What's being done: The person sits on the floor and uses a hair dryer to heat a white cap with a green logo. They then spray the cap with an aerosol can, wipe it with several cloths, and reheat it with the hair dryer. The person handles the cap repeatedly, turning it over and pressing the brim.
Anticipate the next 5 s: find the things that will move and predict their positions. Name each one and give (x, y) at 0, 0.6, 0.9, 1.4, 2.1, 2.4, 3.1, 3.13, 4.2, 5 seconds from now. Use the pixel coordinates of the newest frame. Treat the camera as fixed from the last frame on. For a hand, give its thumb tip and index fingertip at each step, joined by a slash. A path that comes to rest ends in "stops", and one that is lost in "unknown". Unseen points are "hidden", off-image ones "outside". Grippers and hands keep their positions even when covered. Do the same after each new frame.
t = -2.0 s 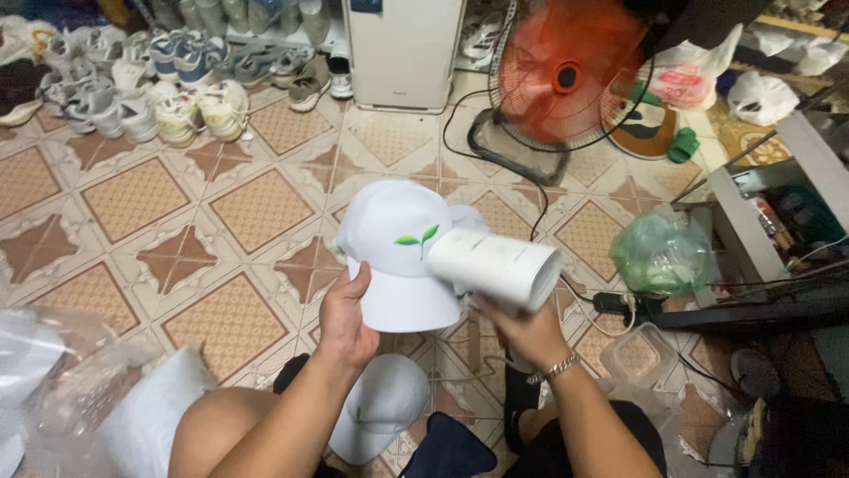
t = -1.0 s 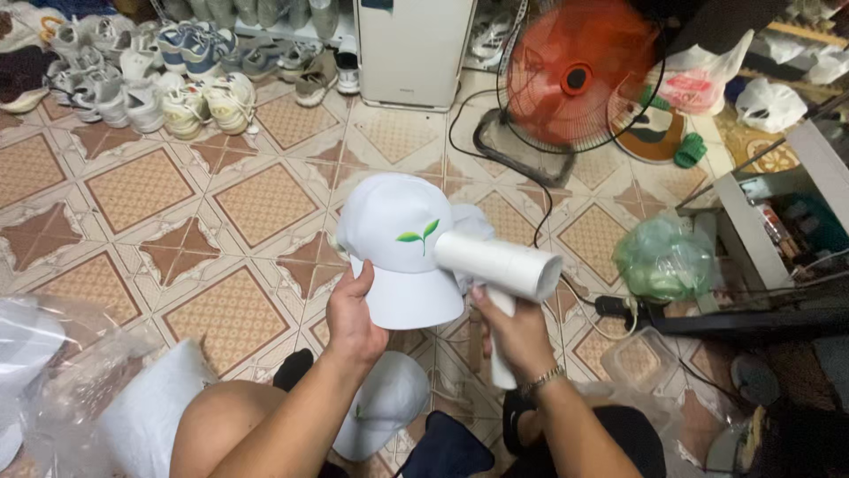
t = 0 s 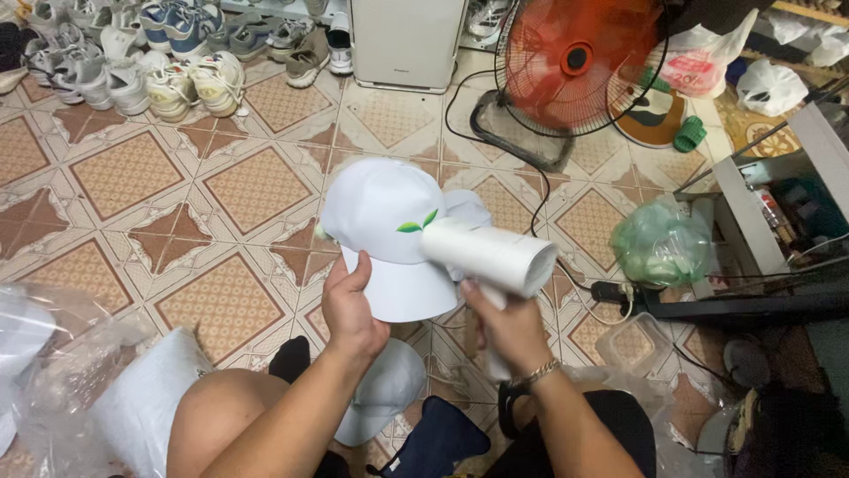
white cap with green sprout logo: (389, 238) (397, 235) (403, 238) (409, 250) (403, 283) (402, 281) (371, 253) (368, 253) (483, 413) outside
white hair dryer: (488, 258) (497, 263) (507, 264) (531, 252) (531, 271) (529, 276) (476, 295) (471, 305) hidden (447, 470)
watermelon plush toy: hidden hidden hidden hidden hidden hidden (308, 235) (307, 235) (371, 333) outside
brown patterned cloth: hidden hidden hidden hidden hidden hidden hidden hidden (441, 402) outside
left hand: (362, 253)/(371, 233) (358, 250)/(375, 231) (360, 250)/(381, 233) (369, 257)/(393, 237) (371, 268)/(392, 257) (371, 267)/(392, 257) (350, 247)/(358, 240) (349, 246)/(356, 239) outside/(426, 407) outside
right hand: (462, 290)/(467, 293) (476, 291)/(478, 290) (483, 290)/(491, 278) (510, 289)/(518, 290) (528, 313)/(533, 302) (529, 317)/(527, 308) (487, 318)/(488, 319) (481, 325)/(486, 325) (512, 387)/(512, 376) outside

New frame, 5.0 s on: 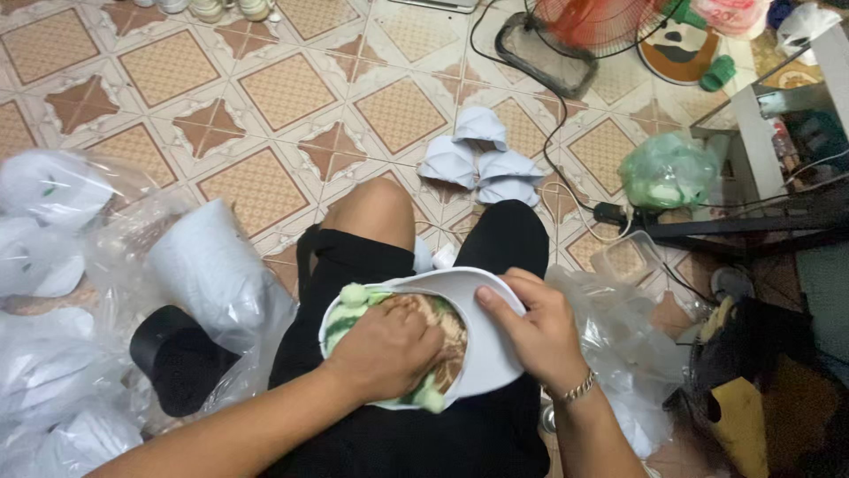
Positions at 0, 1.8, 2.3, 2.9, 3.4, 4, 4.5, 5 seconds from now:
white cap with green sprout logo: (458, 332) (315, 221) (329, 219) (353, 217) (412, 258) (414, 273) (419, 272) (426, 276)
silver aerosol can: hidden (559, 413) (578, 349) (593, 381) (552, 348) (469, 274) (481, 278) (473, 271)
watermelon plush toy: (356, 325) (454, 87) stops
brown patterned cloth: (442, 339) (326, 185) stops
left hand: (451, 359)/(431, 333) (311, 332)/(297, 293) unknown
right hand: (483, 296)/(482, 300) (581, 397)/(591, 383) (582, 361)/(630, 344) (676, 375)/(665, 302) (534, 332)/(581, 274) (449, 291)/(460, 242) (460, 300)/(470, 246) (456, 294)/(464, 240)

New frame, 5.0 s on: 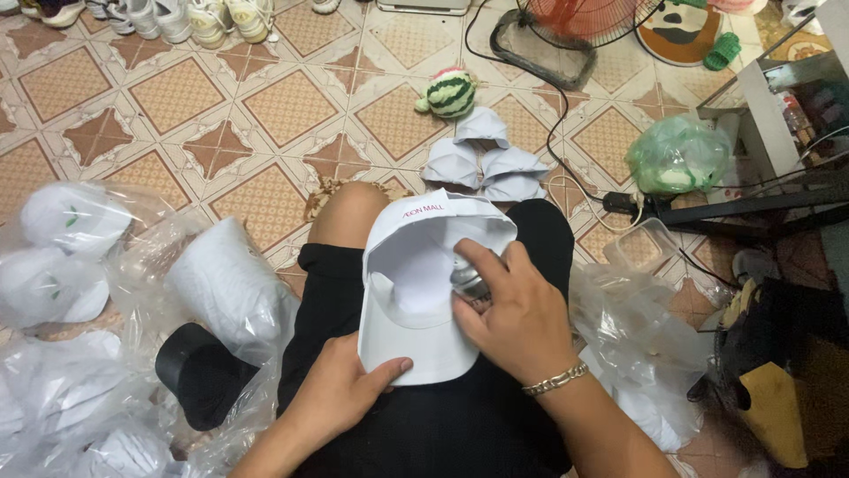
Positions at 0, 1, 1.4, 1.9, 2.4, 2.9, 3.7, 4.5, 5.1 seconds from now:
white cap with green sprout logo: (427, 284) (422, 274) (434, 182) (464, 233) (358, 207) (325, 234) (333, 243) (331, 238) (340, 241)
silver aerosol can: (471, 276) (485, 273) (469, 343) (496, 337) (497, 315) (500, 290) (436, 272) (454, 229) (439, 250)
left hand: (406, 364)/(396, 359) (395, 354)/(392, 341) (376, 292)/(378, 248) (389, 314)/(404, 286) (334, 294)/(339, 228) (334, 309)/(320, 232) (316, 329)/(318, 252) (352, 342)/(342, 285) (382, 341)/(361, 286)
right hand: (456, 300)/(460, 247) (468, 300)/(480, 247) (460, 368)/(453, 285) (507, 359)/(485, 256) (517, 307)/(527, 232) (476, 268)/(521, 215) (420, 271)/(441, 219) (434, 248)/(450, 184) (420, 263)/(429, 211)

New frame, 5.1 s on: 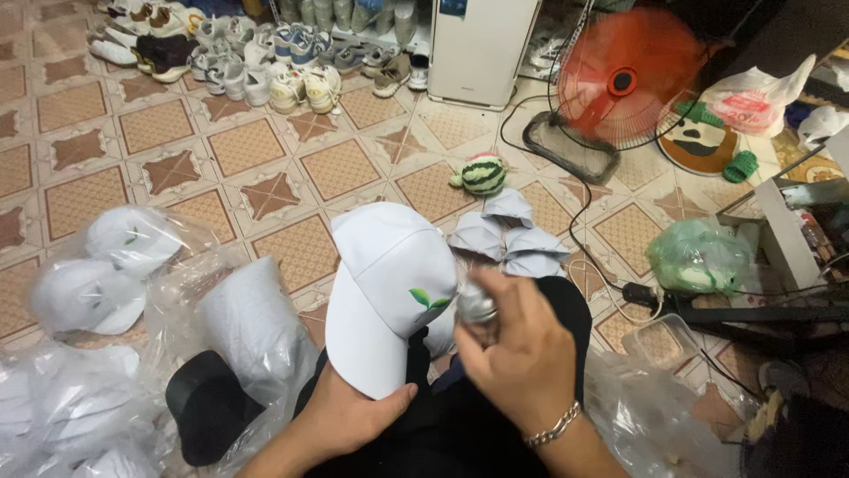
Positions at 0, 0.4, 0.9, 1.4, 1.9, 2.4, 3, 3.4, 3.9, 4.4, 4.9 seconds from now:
white cap with green sprout logo: (386, 292) (385, 281) (381, 239) (465, 228) (494, 184) (446, 131) (475, 112) (541, 121) (476, 121) (457, 128) (460, 126)
silver aerosol can: (478, 309) (485, 317) (632, 371) outside hidden hidden hidden hidden hidden hidden hidden
brown cardboard strip: hidden hidden hidden hidden (505, 312) (505, 312) (505, 312) (505, 312) (505, 312) (505, 312) (511, 258)
left hand: (410, 390)/(397, 336) (414, 384)/(403, 336) (357, 346)/(327, 289) (396, 299)/(376, 260) (418, 244)/(408, 216) (392, 187)/(380, 168) (417, 204)/(419, 186) (467, 238)/(495, 232) (414, 184)/(405, 170) (402, 181)/(396, 179) (414, 190)/(408, 191)
right hand: (458, 319)/(475, 275) (465, 324)/(489, 282) (597, 356)/(660, 342) outside outside (677, 476)/outside (587, 300)/(593, 294) (607, 323)/(609, 316) (627, 320)/(647, 313) (509, 292)/(513, 299) (505, 255)/(512, 253)

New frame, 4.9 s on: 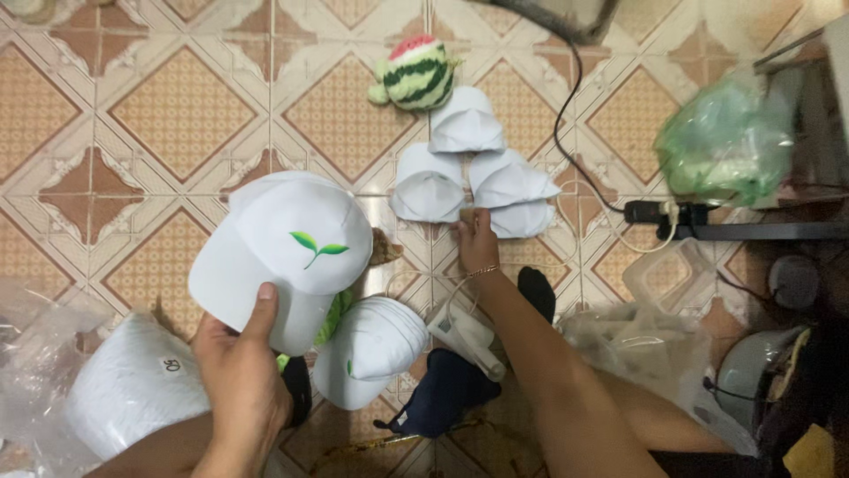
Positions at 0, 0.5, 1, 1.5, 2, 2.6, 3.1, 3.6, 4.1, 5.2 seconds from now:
brown cardboard strip: (467, 219) (649, 321) outside outside outside outside outside outside hidden outside
left hand: (266, 290)/(258, 275) outside outside outside outside outside outside outside outside outside
right hand: (459, 224)/(468, 215) (753, 226)/(736, 206) outside outside outside outside outside outside outside outside

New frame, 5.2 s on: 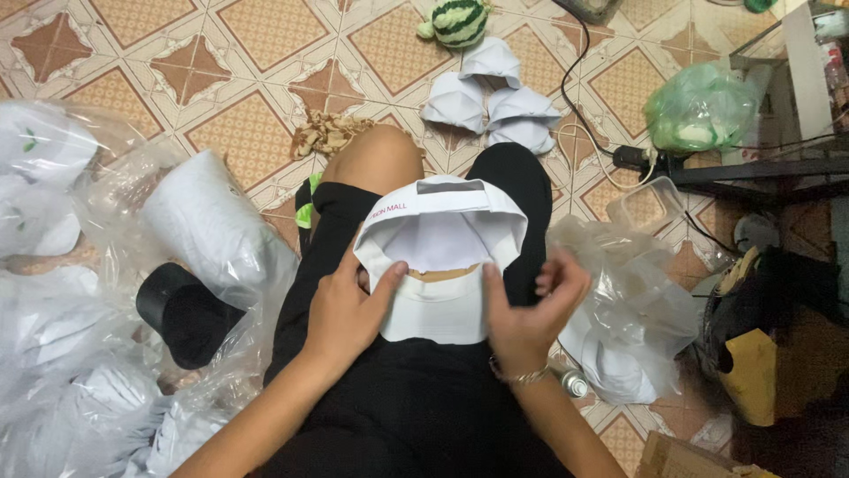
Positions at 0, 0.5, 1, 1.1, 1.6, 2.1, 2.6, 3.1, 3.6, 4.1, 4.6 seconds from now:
white cap with green sprout logo: (439, 259) (438, 263) (399, 278) (401, 278) (413, 277) (419, 284) (341, 444) outside outside (482, 184) outside
brown cardboard strip: (442, 274) (438, 275) (419, 288) (425, 284) (433, 281) (447, 279) hidden hidden hidden hidden hidden
left hand: (398, 273)/(363, 236) (393, 265)/(372, 226) (351, 265)/(373, 233) (357, 281)/(382, 256) (398, 309)/(384, 281) (424, 298)/(434, 260) (345, 299)/(378, 300) (333, 276)/(364, 292) (357, 274)/(421, 286) (351, 195)/(402, 200) (301, 41)/(310, 40)
right hand: (473, 269)/(532, 239) (466, 270)/(508, 229) (489, 276)/(469, 268) (486, 291)/(466, 281) (468, 300)/(459, 271) (461, 290)/(504, 249) (461, 361)/(493, 312) (502, 283)/(479, 293) (578, 261)/(485, 279) (539, 218)/(505, 215) (443, 33)/(430, 24)

